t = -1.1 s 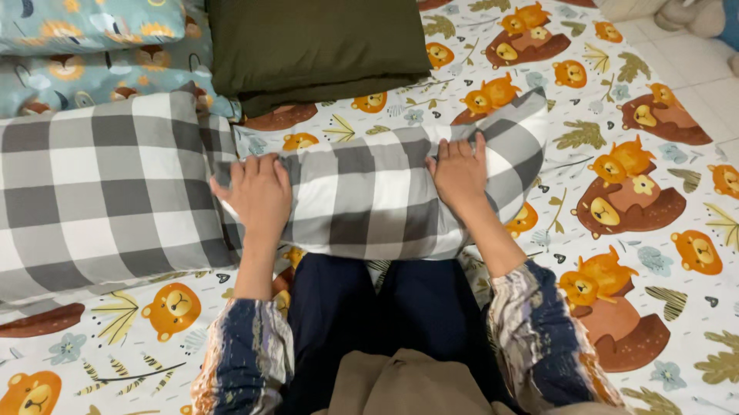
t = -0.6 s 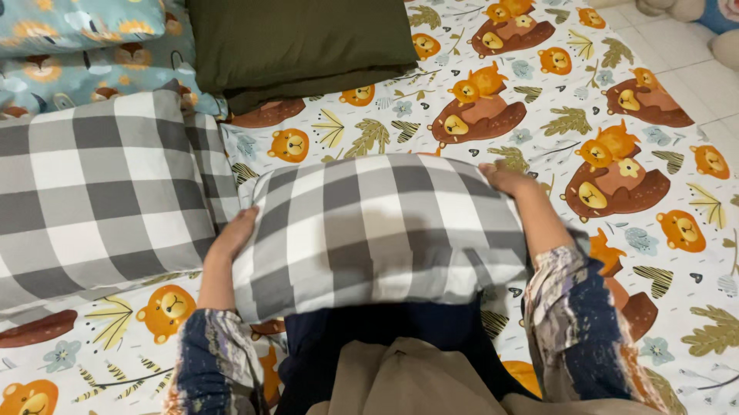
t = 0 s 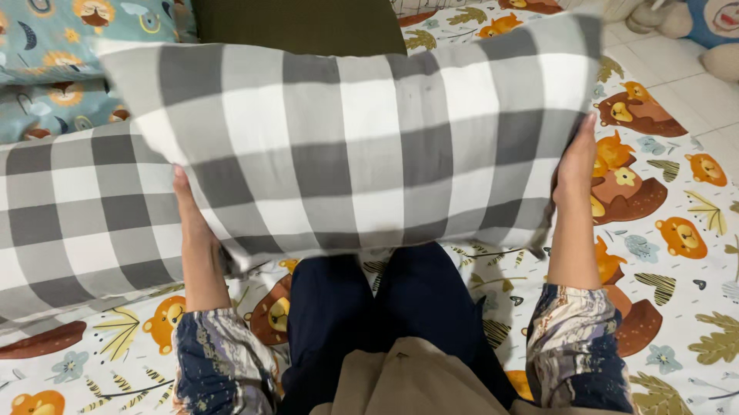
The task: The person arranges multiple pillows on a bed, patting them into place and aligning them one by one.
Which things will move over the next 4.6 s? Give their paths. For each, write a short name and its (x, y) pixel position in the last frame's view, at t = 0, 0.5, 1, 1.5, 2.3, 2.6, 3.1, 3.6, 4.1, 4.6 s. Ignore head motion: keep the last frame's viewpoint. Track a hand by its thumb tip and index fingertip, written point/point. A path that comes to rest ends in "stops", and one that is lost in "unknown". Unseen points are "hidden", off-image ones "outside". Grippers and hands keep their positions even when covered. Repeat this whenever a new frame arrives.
gray and white checkered pillow: (364, 150) (368, 187) (361, 184) (375, 185) (353, 181) (355, 179) (367, 172) (348, 154) (130, 166) (16, 205)
left hand: (177, 174)/(201, 162) (180, 213)/(185, 193) (274, 169)/(266, 154) (311, 176)/(287, 160) (265, 160)/(257, 148) (255, 164)/(248, 150) (256, 195)/(244, 186) (189, 168)/(197, 165) outside outside
right hand: (589, 123)/(572, 118) (553, 150)/(542, 142) (423, 154)/(434, 123) (307, 218)/(308, 179) (468, 96)/(485, 61) (454, 144)/(463, 119) (482, 186)/(486, 175) (490, 143)/(486, 149) (330, 90)/(327, 109) (227, 145)/(221, 158)

